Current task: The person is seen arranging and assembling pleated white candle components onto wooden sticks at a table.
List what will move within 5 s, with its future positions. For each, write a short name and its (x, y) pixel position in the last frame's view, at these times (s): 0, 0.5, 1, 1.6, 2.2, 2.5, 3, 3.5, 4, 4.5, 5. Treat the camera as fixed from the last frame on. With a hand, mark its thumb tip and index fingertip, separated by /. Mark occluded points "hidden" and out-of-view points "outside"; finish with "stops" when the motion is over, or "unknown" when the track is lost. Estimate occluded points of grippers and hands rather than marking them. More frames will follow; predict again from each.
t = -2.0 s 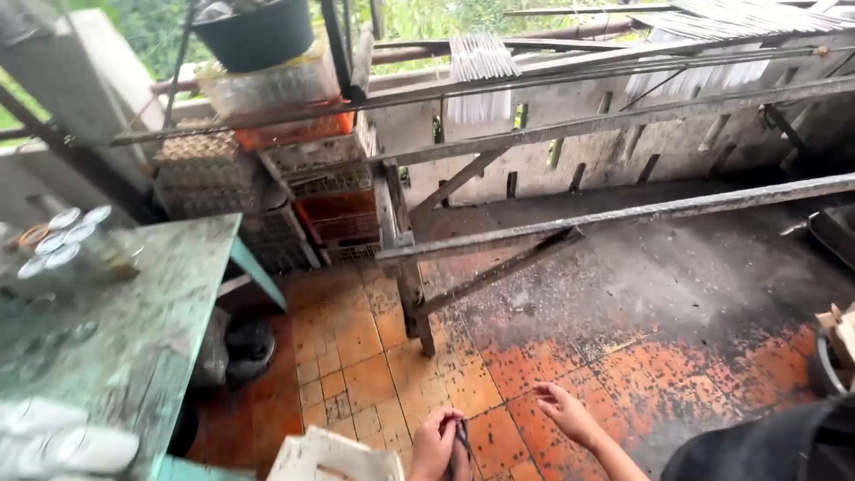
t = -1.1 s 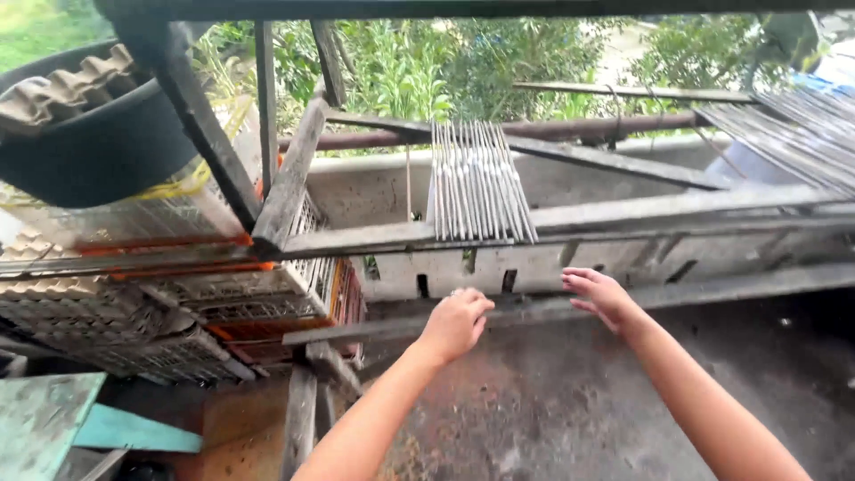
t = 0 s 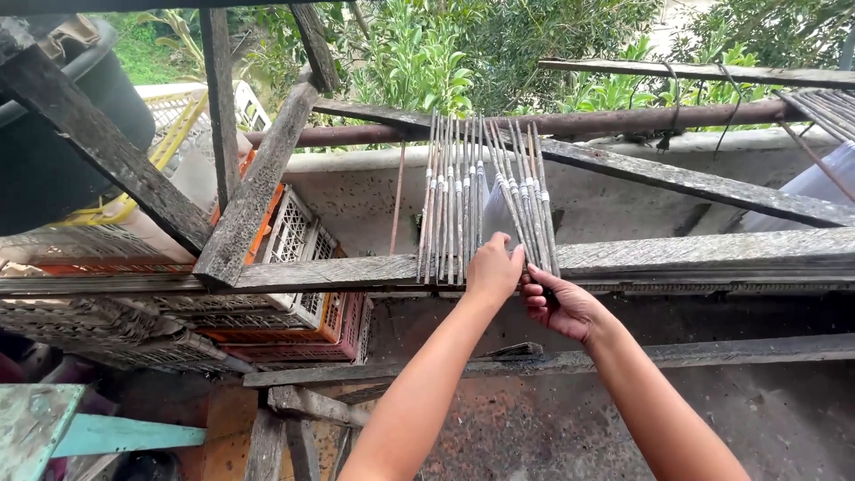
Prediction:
bundle of wooden sticks with white candles: (524, 195) (535, 198) (558, 175) outside hidden hidden hidden hidden hidden hidden hidden
left hand: (520, 248)/(508, 242) (571, 249)/(521, 219) (600, 358)/(550, 247) unknown
right hand: (530, 265)/(522, 278) (535, 301)/(539, 309) outside/(532, 461) unknown

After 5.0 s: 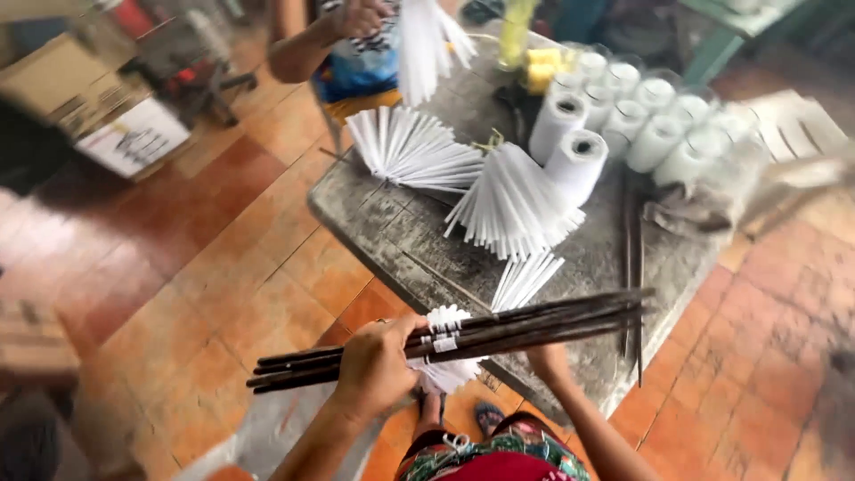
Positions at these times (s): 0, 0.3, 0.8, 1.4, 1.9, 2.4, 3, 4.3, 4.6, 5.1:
bundle of wooden sticks with white candles: (445, 339) (453, 321) (564, 245) (494, 290) (544, 236) (456, 222) (437, 208) (432, 297) (437, 237) (431, 240)
light wooden stick with a few candles: (492, 309) (612, 291) (685, 300) (808, 315) (709, 198) (613, 258) (594, 281) stops
left hand: (413, 357)/(425, 329) (419, 321)/(444, 301) (527, 236)/(552, 233) (464, 274)/(486, 274) (533, 238)/(531, 227) (438, 217)/(444, 197) (418, 209)/(424, 190) (421, 293)/(430, 284) (418, 228)/(431, 228) (411, 236)/(422, 236)
right hand: (527, 336)/(527, 338) (606, 321)/(610, 310) unknown

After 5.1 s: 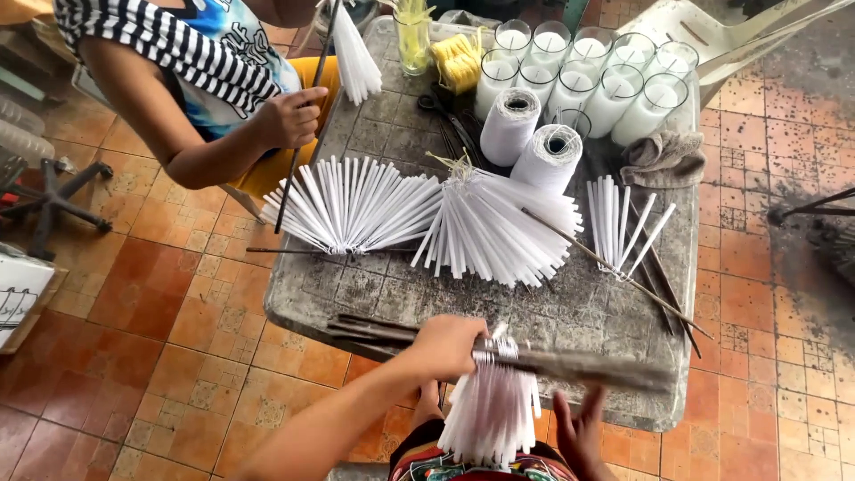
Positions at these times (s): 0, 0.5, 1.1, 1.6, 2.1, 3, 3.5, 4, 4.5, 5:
bundle of wooden sticks with white candles: (494, 357) (484, 282) (481, 282) (473, 290) (470, 290) (490, 296) stops
dark wooden stick with white candles: hidden hidden hidden (448, 281) (433, 306) (427, 311) (411, 309) (410, 312) (430, 307) (532, 322)
brown wooden candle stick: hidden hidden hidden hidden hidden (650, 250) (629, 294) (614, 314) (587, 327) (526, 329)
left hand: (466, 360)/(478, 353) (463, 288)/(473, 276) (462, 285)/(462, 279) (443, 296)/(446, 284) (419, 322)/(423, 307) (409, 325)/(412, 311) (410, 312)/(397, 314) (415, 313)/(401, 314) (440, 311)/(424, 308) (519, 330)/(519, 327)
right hand: (559, 397)/(581, 390) (511, 314)/(526, 295) (513, 295)/(517, 286) (504, 291)/(511, 286) (494, 301)/(501, 292) (675, 270)/(685, 254) (667, 281)/(663, 272) (650, 290)/(645, 281) (628, 295)/(619, 283) (549, 339)/(540, 323)

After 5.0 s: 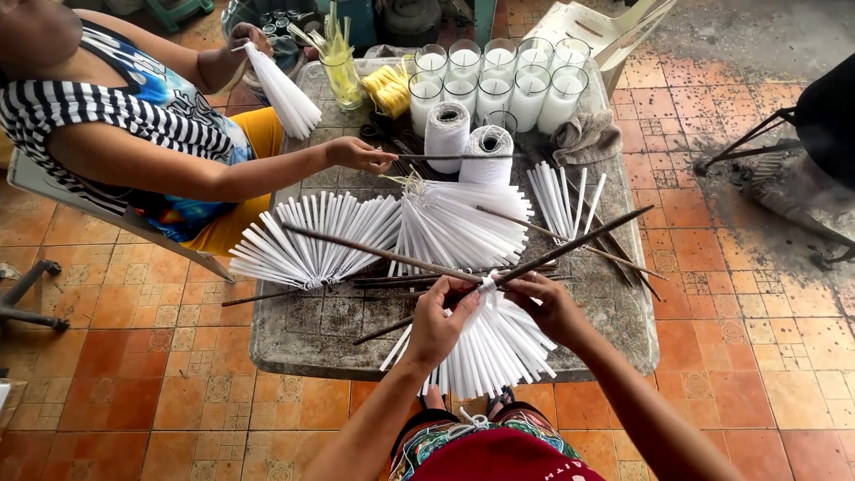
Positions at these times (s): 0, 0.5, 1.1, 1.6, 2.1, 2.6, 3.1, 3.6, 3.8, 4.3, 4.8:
dark wooden stick with white candles: (488, 283) (472, 289) (421, 277) (413, 298) (374, 322) (378, 332) (368, 326) (380, 311) (388, 306) (461, 291) (485, 281)
brown wooden candle stick: (474, 279) (588, 321) (608, 301) (589, 287) stops
brown wooden candle stick with pale tip: hidden hidden hidden hidden (475, 293) (507, 295) (516, 254) (518, 250) (513, 250) (486, 277) (588, 291)
left hand: (478, 293)/(478, 291) (467, 298)/(466, 296) (412, 293)/(409, 284) (403, 311)/(400, 307) (364, 329)/(361, 328) (364, 338)/(363, 343) (368, 330)/(358, 338) (385, 315)/(367, 321) (395, 305)/(379, 311) (453, 314)/(445, 314) (472, 311)/(469, 314)
right hand: (510, 300)/(499, 288) (646, 358)/(639, 340) (607, 309)/(609, 299) (490, 295)/(486, 285) (518, 301)/(520, 292) (548, 242)/(547, 230) (552, 232)/(548, 221) (543, 241)/(537, 232) (542, 239)/(530, 233) (510, 287)/(503, 282) (631, 331)/(630, 316)

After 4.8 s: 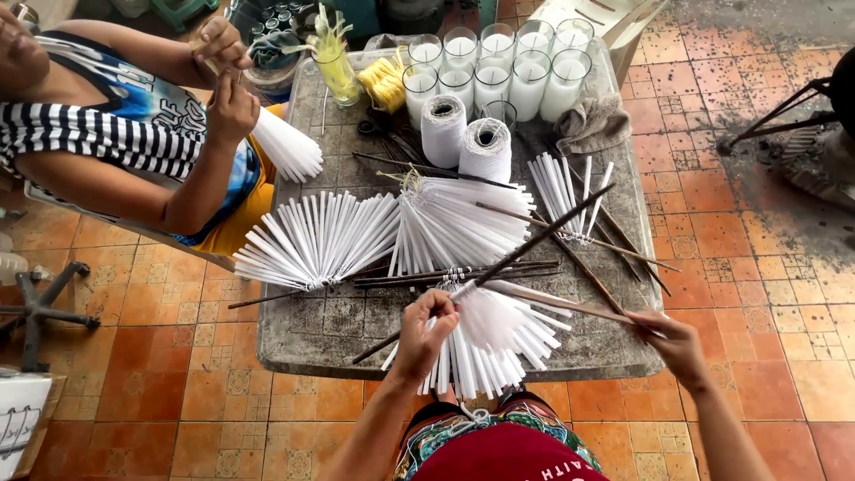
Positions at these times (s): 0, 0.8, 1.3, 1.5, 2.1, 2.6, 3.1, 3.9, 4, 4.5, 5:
light wooden stick with a few candles: (574, 237) (574, 237) (607, 177) (603, 153) (472, 267) (451, 288) (445, 289) (451, 304) (475, 285) (512, 243) (512, 237)
dark wooden stick with white candles: (468, 289) (451, 289) (425, 285) (410, 286) (401, 262) (420, 278) (427, 285) (420, 274) (421, 274) (399, 327) (397, 340)
brown wooden candle stick with pale tip: (561, 305) (615, 240) (592, 226) stops
left hand: (455, 320)/(452, 323) (443, 323)/(442, 327) (425, 330)/(430, 317) (420, 327)/(425, 315) (453, 307)/(433, 270) (455, 318)/(442, 311) (457, 321)/(435, 335) (445, 316)/(441, 305) (442, 317)/(427, 289) (398, 341)/(399, 331) (393, 354)/(396, 345)
right hand: (629, 333)/(628, 317) (594, 266)/(602, 244) (607, 194)/(610, 182) (607, 173)/(614, 163) (495, 281)/(485, 267) (473, 302)/(470, 287) (470, 302)/(466, 282) (478, 293)/(488, 281) (492, 265)/(506, 256) (549, 209)/(545, 206) (551, 207)/(541, 200)

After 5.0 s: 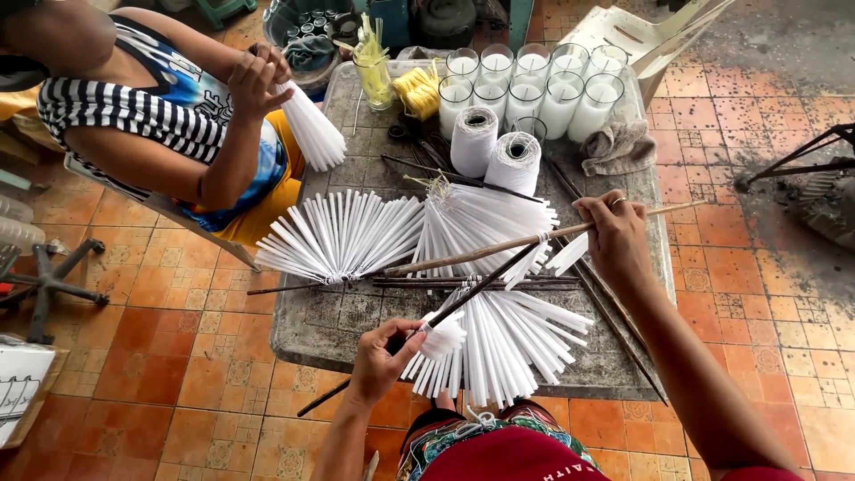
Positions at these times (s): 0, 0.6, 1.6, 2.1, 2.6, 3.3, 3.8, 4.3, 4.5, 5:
light wooden stick with a few candles: (545, 238) (464, 307) (628, 251) (643, 255) (661, 258) (631, 178) (554, 265) (551, 273) stops
dark wooden stick with white candles: (429, 325) (463, 311) (289, 322) (304, 218) (347, 279) stops
left hand: (422, 339)/(425, 331) (446, 334)/(445, 331) (274, 320)/(272, 307) (299, 212)/(293, 206) (328, 281)/(338, 273) (469, 315)/(463, 300) (477, 321)/(474, 309) (442, 314)/(447, 308) (448, 302)/(455, 295) (440, 294)/(445, 289)
right hand: (586, 211)/(577, 203) (497, 310)/(458, 287) (635, 255)/(629, 258) unknown

